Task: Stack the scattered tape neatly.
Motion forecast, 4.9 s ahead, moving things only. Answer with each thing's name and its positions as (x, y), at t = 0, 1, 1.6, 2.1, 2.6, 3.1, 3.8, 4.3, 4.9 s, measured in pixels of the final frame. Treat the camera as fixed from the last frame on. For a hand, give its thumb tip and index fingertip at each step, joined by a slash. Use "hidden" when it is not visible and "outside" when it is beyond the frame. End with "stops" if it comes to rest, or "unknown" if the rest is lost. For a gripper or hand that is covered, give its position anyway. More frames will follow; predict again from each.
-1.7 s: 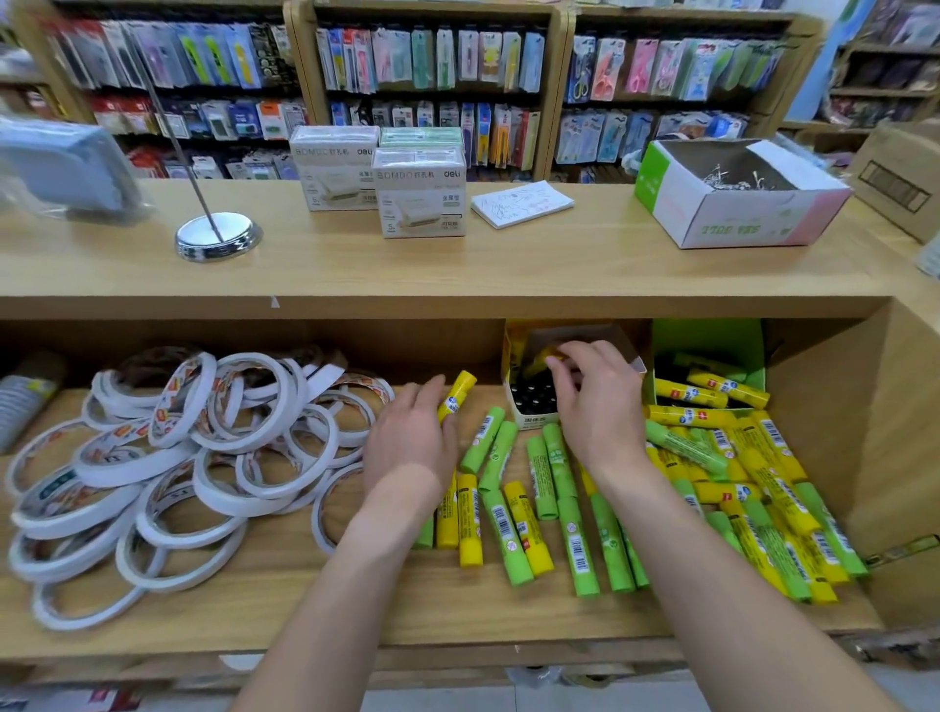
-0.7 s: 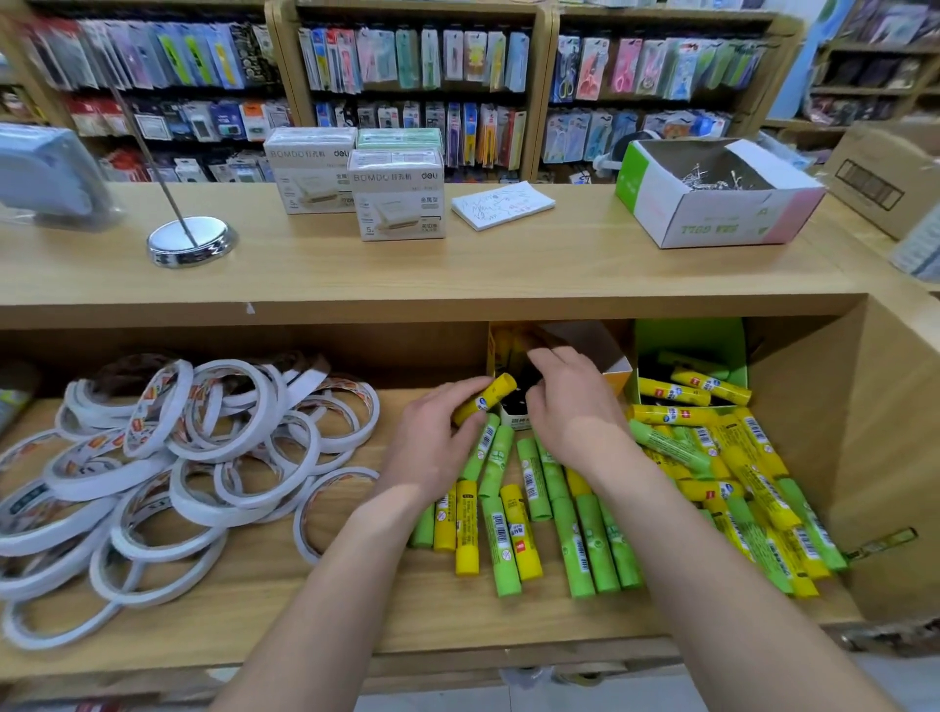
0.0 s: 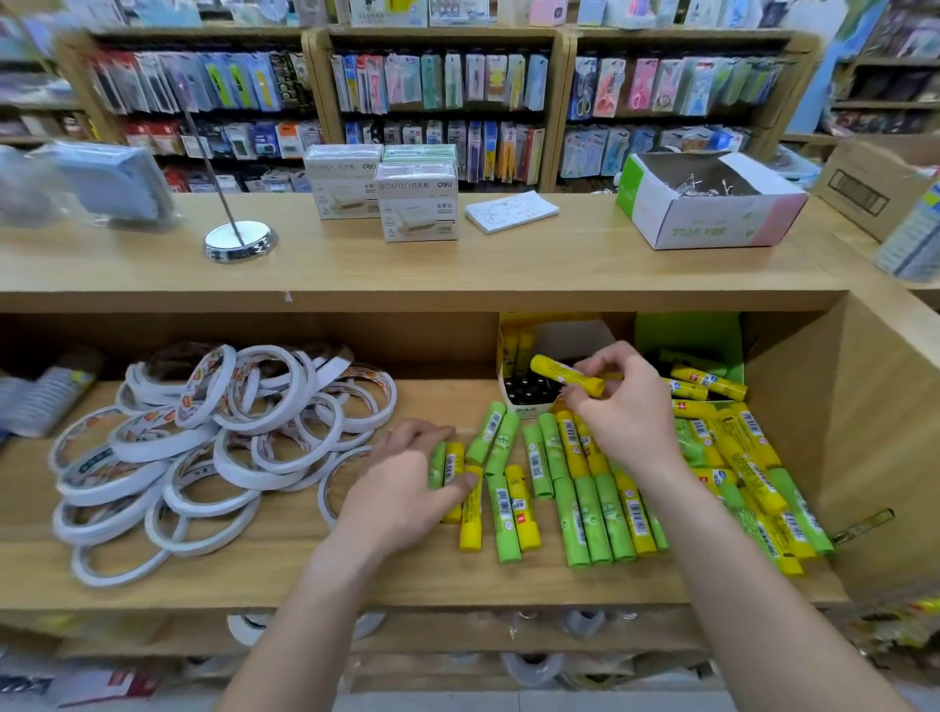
yellow glue stick: (566, 376) (571, 364) (557, 351) (544, 344) stops
yellow glue stick: (452, 473) (479, 386) (498, 397) (498, 398) (500, 380) (536, 385) (589, 351) (575, 349) (564, 347)
yellow glue stick: (472, 509) (472, 509) (472, 509) (472, 509) (472, 509) (472, 509) (473, 485) (511, 383) (516, 385)
left hand: (475, 468)/(454, 421) (480, 397)/(486, 365) (501, 404)/(512, 376) (502, 405)/(512, 376) (509, 390)/(514, 348) (541, 403)/(518, 348) (484, 486)/(481, 459) (516, 387)/(525, 367) (519, 390)/(529, 365)
right hand: (566, 388)/(583, 377) (559, 380)/(570, 324) (559, 354)/(576, 356) (557, 354)/(567, 363) (546, 370)/(549, 339) (543, 414)/(532, 345) (595, 343)/(604, 339) (579, 353)/(594, 343) (584, 364)/(582, 355)

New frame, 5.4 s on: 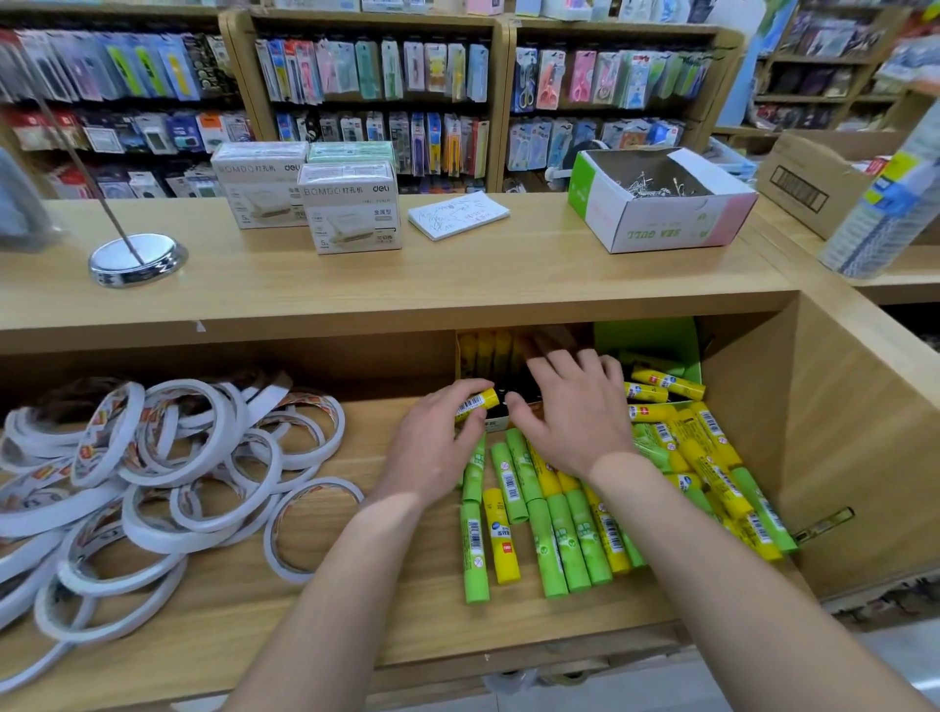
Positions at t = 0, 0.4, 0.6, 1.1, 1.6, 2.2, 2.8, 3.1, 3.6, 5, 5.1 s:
yellow glue stick: (476, 404) (463, 393) (498, 407) (530, 423) (584, 392) (565, 363) (550, 356) (545, 356) stops
yellow glue stick: (501, 536) (501, 536) (501, 536) (501, 536) (501, 536) (481, 491) (477, 468) (478, 468) (477, 467) (565, 414) (568, 414)
left hand: (482, 408)/(490, 381) (460, 406)/(475, 370) (502, 420)/(514, 380) (515, 429)/(502, 395) (535, 528)/(504, 458) (503, 492)/(497, 449) (495, 467)/(485, 425) (496, 466)/(485, 423) (496, 465)/(483, 421) (565, 444)/(561, 409) (569, 444)/(565, 412)
right hand: (516, 390)/(537, 378) (526, 395)/(535, 358) (529, 405)/(528, 382) (543, 429)/(549, 419) (574, 395)/(583, 357) (567, 360)/(582, 341) (551, 356)/(569, 358) (547, 362)/(560, 362) (544, 379)/(560, 369) (572, 411)/(569, 373) (574, 403)/(571, 381)

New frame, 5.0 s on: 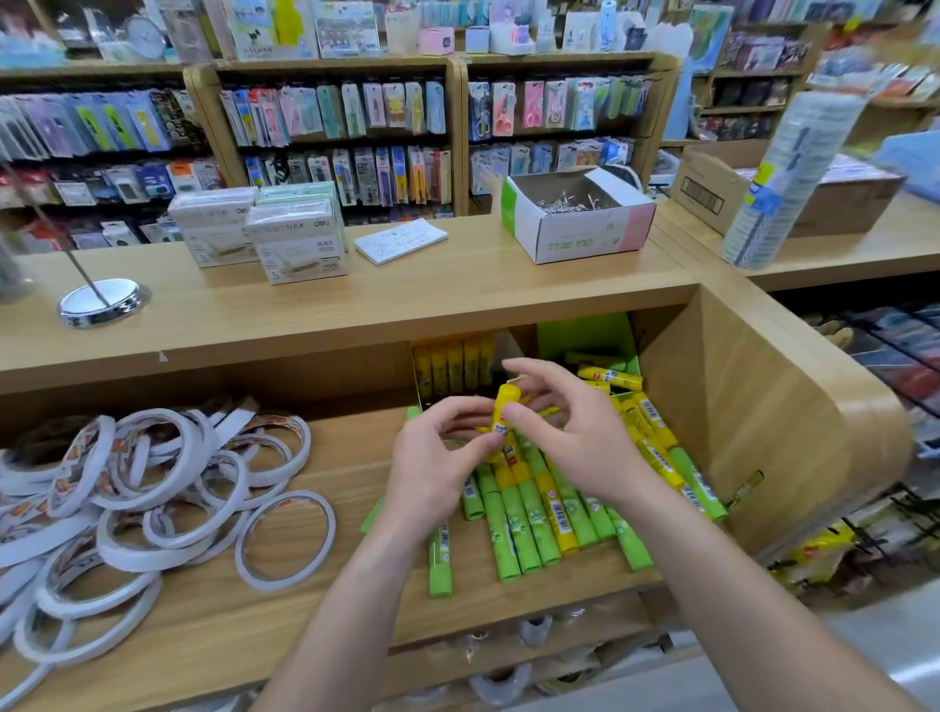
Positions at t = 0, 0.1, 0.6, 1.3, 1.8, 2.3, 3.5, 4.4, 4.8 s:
yellow glue stick: (504, 411) (508, 411) (524, 353) (498, 386) (497, 385) (497, 385) (519, 387) (518, 368) (515, 373)
yellow glue stick: (502, 470) (502, 470) (502, 470) (479, 446) stops
left hand: (505, 438)/(498, 406) (510, 438)/(503, 408) (522, 467)/(490, 407) (503, 458)/(462, 419) (504, 455)/(464, 415) (504, 455)/(465, 415) (502, 447)/(461, 411) stops
right hand: (506, 407)/(501, 373) (509, 400)/(504, 380) (538, 356)/(543, 336) (521, 354)/(530, 348) (511, 361)/(526, 374) (504, 371)/(510, 372) (516, 394)/(504, 384) (522, 369)/(521, 355) (520, 368)/(521, 361)

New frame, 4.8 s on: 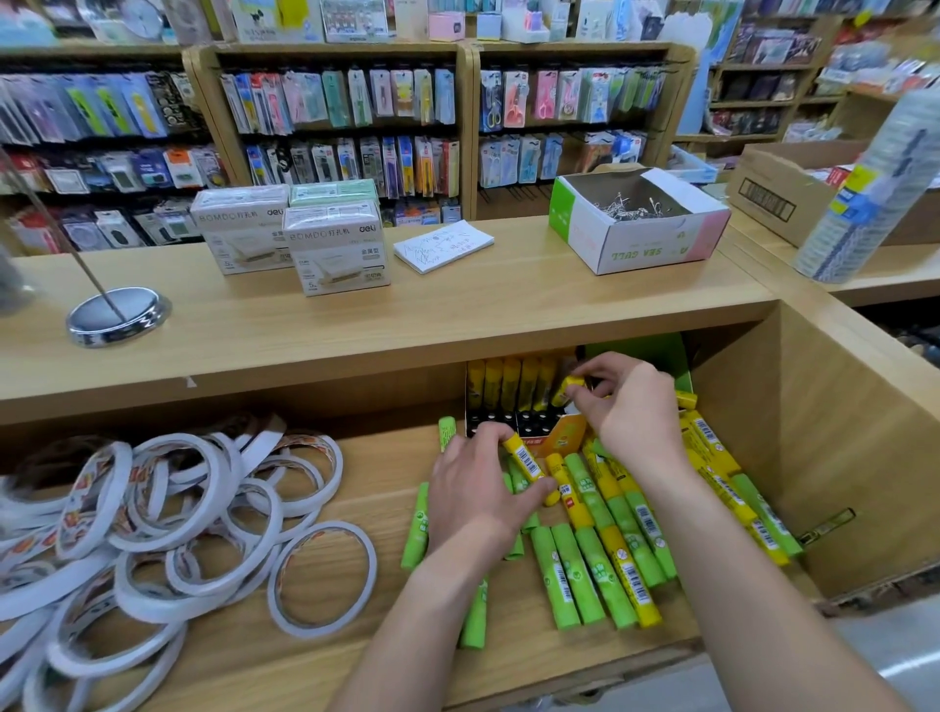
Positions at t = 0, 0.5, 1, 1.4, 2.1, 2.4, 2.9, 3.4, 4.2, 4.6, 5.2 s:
yellow glue stick: (529, 465) (532, 466) (529, 465) (530, 466) (531, 487) (535, 504) (469, 475) (430, 451) (427, 446) (440, 437) (552, 401)
yellow glue stick: (629, 577) (629, 577) (629, 577) (629, 577) (629, 577) (633, 580) (612, 510) (486, 397) hidden hidden (474, 396)
left hand: (556, 473)/(512, 432) (558, 475)/(513, 433) (558, 473)/(511, 430) (559, 473)/(514, 430) (532, 498)/(544, 479) (543, 520)/(537, 529) (473, 483)/(470, 448) (434, 459)/(438, 430) (431, 451)/(429, 424) (445, 445)/(441, 417) (485, 449)/(477, 424)
right hand: (571, 385)/(574, 378) (570, 378)/(574, 376) (552, 414)/(579, 382) (533, 412)/(571, 378) (609, 603)/(630, 574) (594, 572)/(614, 531) (596, 517)/(598, 460) (491, 394)/(501, 378) (484, 400)/(482, 398) (494, 408)/(477, 371) (561, 398)/(565, 373)

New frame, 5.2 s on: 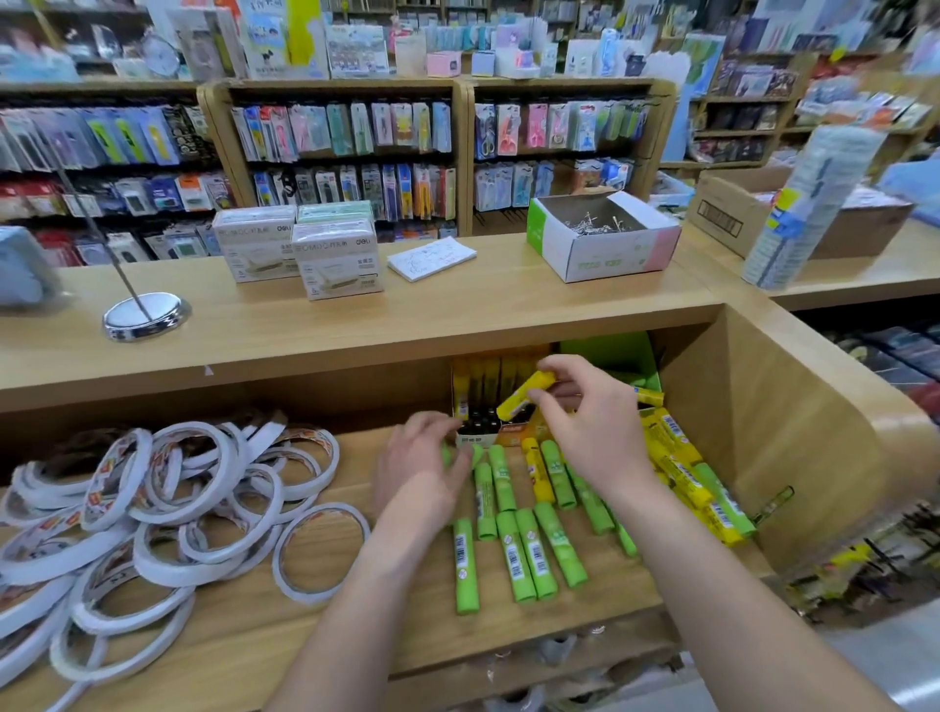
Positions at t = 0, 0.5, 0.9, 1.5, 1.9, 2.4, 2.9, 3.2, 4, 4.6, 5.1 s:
yellow glue stick: (526, 393) (483, 395) (476, 398) stops
yellow glue stick: hidden hidden hidden hidden (677, 455) (718, 521) (717, 503) (722, 492) (740, 535) (697, 526) (692, 492)
yellow glue stick: hidden hidden hidden hidden hidden hidden hidden hidden (704, 511) (678, 518) (643, 459)
pair of yellow glue sticks: hidden hidden hidden hidden (680, 536) (680, 536) (666, 506) (687, 507) (667, 478) (655, 462) (582, 470)
left hand: (468, 440)/(462, 418) (457, 440)/(457, 417) (456, 441)/(457, 417) (569, 489)/(564, 476) (718, 589)/(650, 489) (694, 573)/(664, 488) (686, 555)/(661, 459) (711, 528)/(674, 470) (680, 500)/(652, 462) (657, 464)/(637, 447) (598, 474)/(594, 471)
right hand: (534, 390)/(537, 368) (489, 384)/(494, 369) (490, 398)/(483, 380) (689, 484)/(684, 456) (683, 469)/(681, 433) (718, 535)/(722, 497) (713, 512)/(709, 476) (716, 509)/(688, 481) (724, 533)/(726, 540) (675, 523)/(698, 523) (650, 474)/(652, 485)

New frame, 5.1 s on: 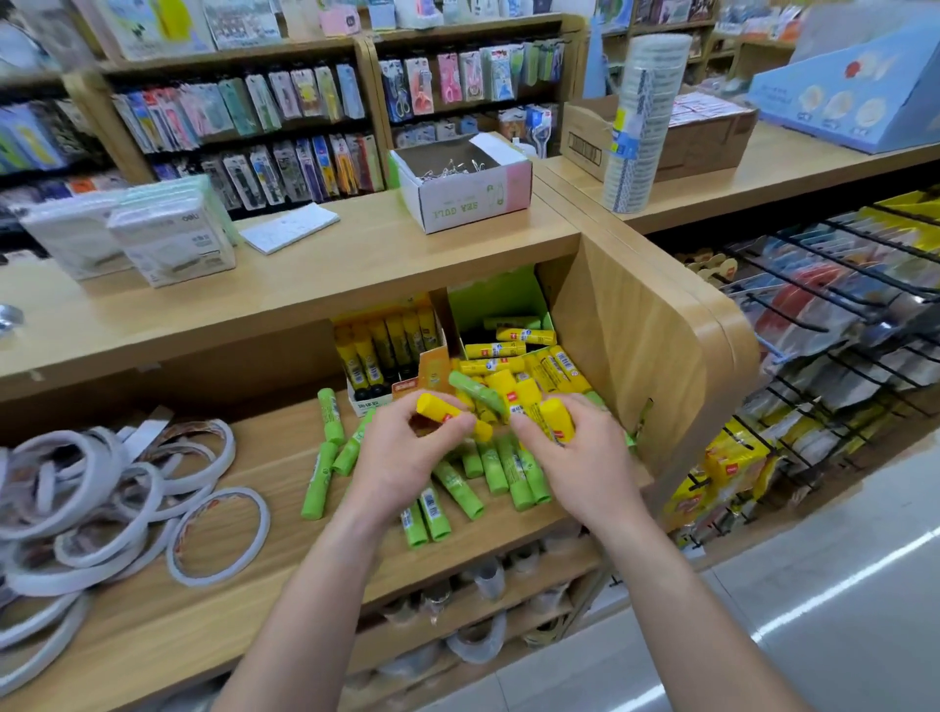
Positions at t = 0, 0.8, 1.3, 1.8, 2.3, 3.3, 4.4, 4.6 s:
yellow glue stick: (557, 420) (371, 393) (343, 413) (393, 366) (374, 360) stops
yellow glue stick: (508, 396) (339, 405) (320, 411) (335, 408) (332, 406) (333, 406) (404, 350) (404, 353)
pair of yellow glue sticks: (452, 417) (299, 409) (284, 412) (309, 394) (305, 395) stops
left hand: (470, 418)/(466, 416) (317, 396)/(330, 396) (310, 400)/(310, 394) (332, 391)/(330, 380) (328, 387)/(330, 385) (328, 389)/(332, 387) (321, 382)/(324, 387) (314, 382)/(318, 388)
right hand: (514, 410)/(520, 420) (338, 390)/(355, 397) (305, 404)/(312, 401) (388, 362)/(376, 362) (376, 362)/(385, 346) (396, 359)/(407, 354) (408, 343)/(417, 333) (407, 347)/(420, 337)

